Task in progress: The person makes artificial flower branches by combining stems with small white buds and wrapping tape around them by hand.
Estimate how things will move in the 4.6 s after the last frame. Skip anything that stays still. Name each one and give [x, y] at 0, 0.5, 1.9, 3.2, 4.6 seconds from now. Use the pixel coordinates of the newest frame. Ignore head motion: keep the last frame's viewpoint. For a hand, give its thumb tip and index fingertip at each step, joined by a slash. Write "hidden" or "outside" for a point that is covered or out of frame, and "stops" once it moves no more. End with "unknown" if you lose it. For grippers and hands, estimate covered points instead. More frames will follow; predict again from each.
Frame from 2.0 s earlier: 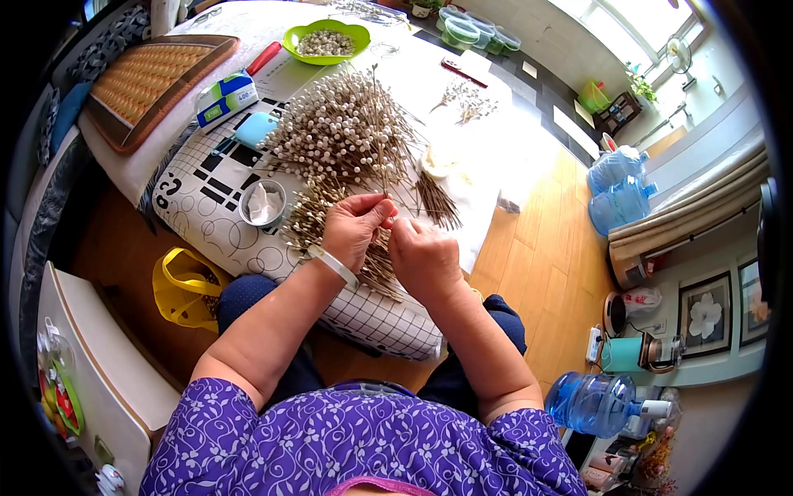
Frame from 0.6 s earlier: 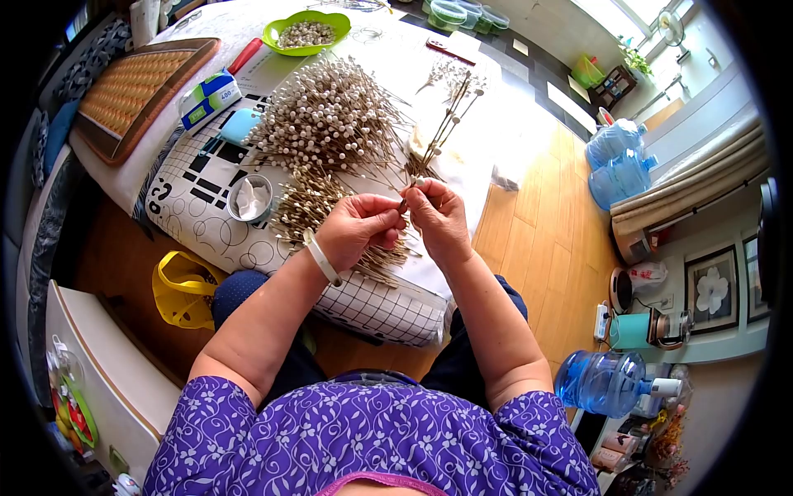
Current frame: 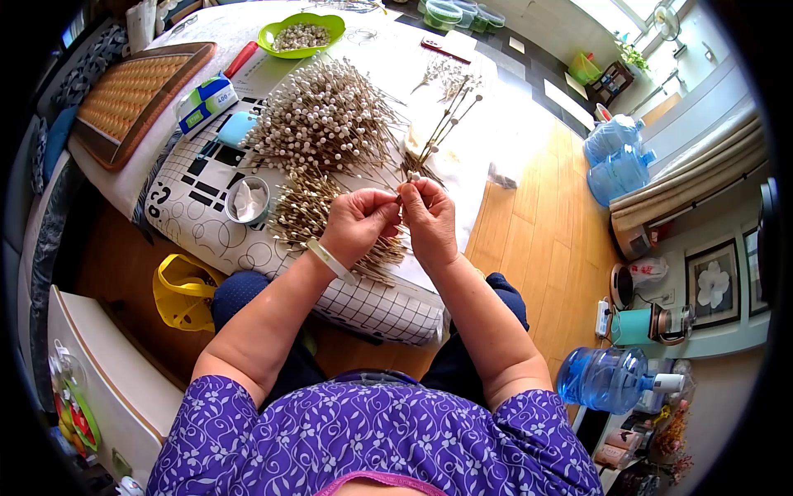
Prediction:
branch with white buds: [436, 139] [434, 143] [450, 147] [450, 147] [440, 146]
right hand: [404, 188]/[403, 192] [419, 218]/[421, 176] [411, 204]/[408, 204] [410, 198]/[405, 204] [402, 201]/[401, 204]

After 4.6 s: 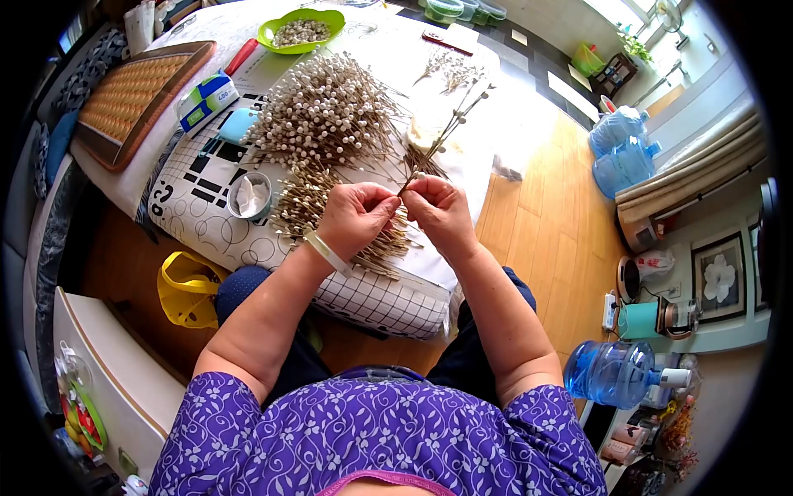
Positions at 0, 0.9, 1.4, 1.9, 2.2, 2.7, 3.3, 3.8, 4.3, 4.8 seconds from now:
branch with white buds: [442, 136] [423, 134] [430, 131] [405, 116] [438, 134] [437, 136] [451, 151] [451, 148] [450, 146] [448, 140]
left hand: [396, 202]/[399, 205] [395, 208]/[401, 218] [397, 203]/[399, 210] [390, 195]/[395, 202] [404, 214]/[406, 221] [399, 209]/[401, 218] [403, 222]/[406, 229] [402, 220]/[404, 225] [401, 218]/[404, 224] [395, 206]/[396, 203]
right hand: [405, 192]/[404, 196] [408, 196]/[403, 201] [412, 194]/[408, 197] [412, 187]/[409, 195] [406, 189]/[404, 192] [415, 196]/[407, 198] [407, 199]/[400, 203] [414, 202]/[407, 206] [417, 206]/[405, 203] [409, 196]/[402, 195]

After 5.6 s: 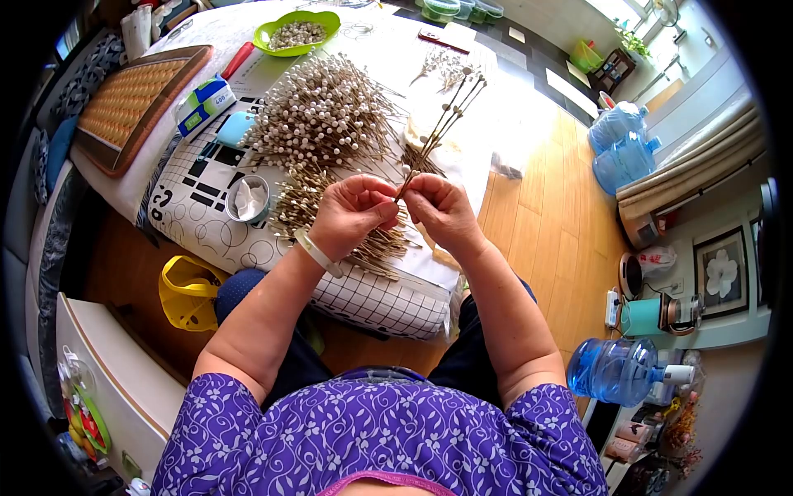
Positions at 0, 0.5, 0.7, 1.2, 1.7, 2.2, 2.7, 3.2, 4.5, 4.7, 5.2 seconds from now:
branch with white buds: [435, 134] [450, 145] [451, 144] [441, 142] [437, 140] [431, 138] [422, 135] [433, 137] [423, 128] [419, 128] [388, 134]
left hand: [395, 207]/[395, 193] [392, 204]/[396, 195] [390, 204]/[394, 194] [390, 200]/[396, 206] [391, 199]/[394, 202] [391, 204]/[396, 212] [387, 200]/[390, 204] [393, 202]/[398, 212] [391, 203]/[394, 210] [398, 209]/[398, 214] [388, 199]/[396, 195]
right hand: [405, 195]/[401, 195] [407, 196]/[399, 198] [401, 193]/[393, 192] [404, 193]/[397, 196] [401, 193]/[398, 194] [402, 195]/[401, 197] [401, 194]/[396, 199] [398, 191]/[394, 198] [399, 195]/[397, 198] [398, 199]/[395, 200] [388, 211]/[388, 207]

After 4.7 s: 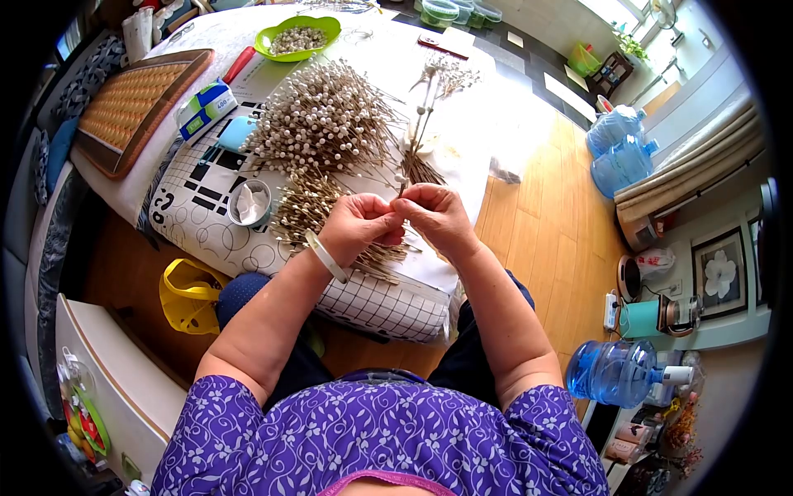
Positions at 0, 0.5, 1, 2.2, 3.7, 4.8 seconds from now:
branch with white buds: [419, 134] [389, 140] [379, 136] [375, 143] [397, 137] [433, 146]
left hand: [398, 213]/[399, 218] [388, 204]/[396, 200] [392, 207]/[397, 198] [393, 208]/[396, 207] [386, 200]/[396, 198] [396, 212]/[402, 216]
right hand: [399, 204]/[396, 204] [389, 215]/[389, 212] [384, 219]/[389, 220] [388, 222]/[394, 224] [395, 211]/[396, 213] [406, 194]/[405, 200]

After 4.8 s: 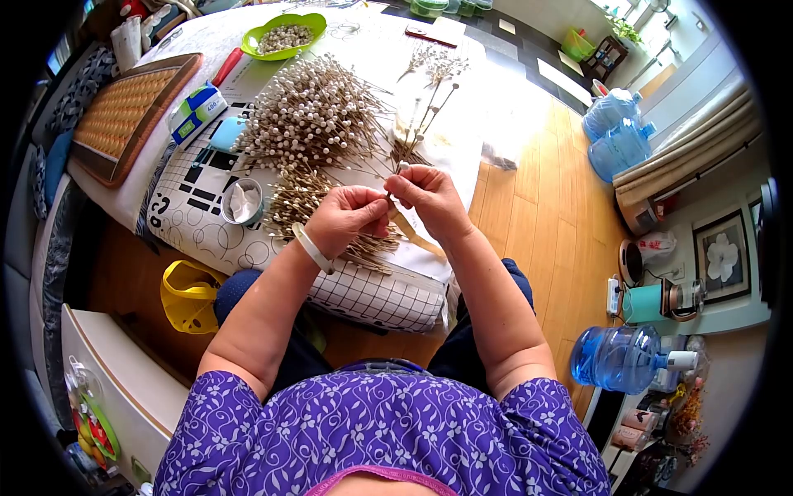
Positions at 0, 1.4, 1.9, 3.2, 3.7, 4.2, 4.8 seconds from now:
branch with white buds: [416, 134] hidden [495, 247] [473, 214] [479, 222] [488, 230] [492, 237]
tan floral tape strip: [415, 236] [429, 259] [427, 267] [422, 274] [420, 275] [426, 277] [427, 279]
thin stems with white buds: hidden hidden hidden [398, 181] [402, 181] [417, 184] [413, 185]
left hand: [383, 201]/[390, 205] [416, 270]/[416, 277] [425, 291]/[423, 294] [403, 260]/[403, 256] [407, 263]/[404, 261] [412, 269]/[410, 264] [412, 273]/[411, 269]
right hand: [391, 183]/[391, 189] [395, 197]/[395, 196] [369, 198]/[373, 192] [369, 207]/[374, 200] [384, 199]/[385, 196] [390, 198]/[388, 194] [377, 201]/[375, 203]

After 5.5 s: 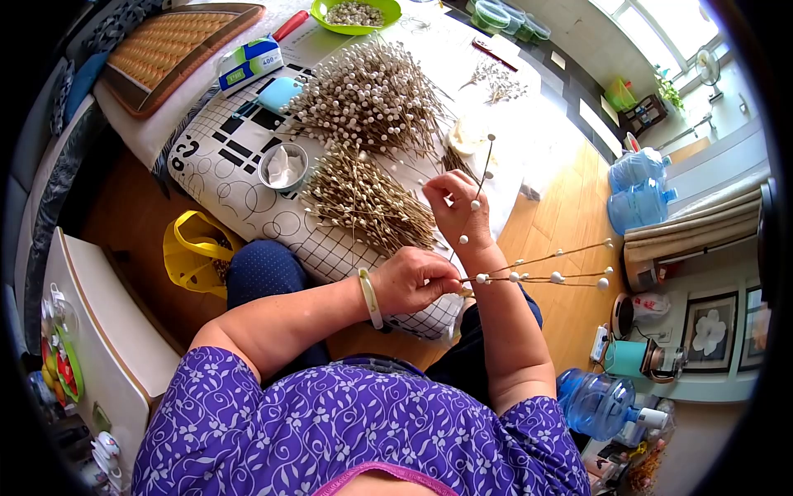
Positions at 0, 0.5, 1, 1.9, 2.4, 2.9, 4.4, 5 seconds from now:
branch with white buds: [539, 273] [539, 281] [540, 289] [491, 179] [515, 206] [515, 208] [519, 210] [484, 149]
tan floral tape strip: [467, 294] hidden hidden [460, 273] [467, 276] [464, 269] [468, 277] [469, 274]
thin stems with white buds: [476, 202] [485, 215] [485, 217] [496, 163] [479, 160] [465, 164] [487, 157] [508, 172]
right hand: [430, 189]/[434, 191] [413, 218]/[417, 216] [398, 223]/[400, 217] [484, 190]/[483, 195] [462, 207]/[463, 207] [450, 218]/[453, 215] [452, 215]/[455, 215] [461, 209]/[459, 215]

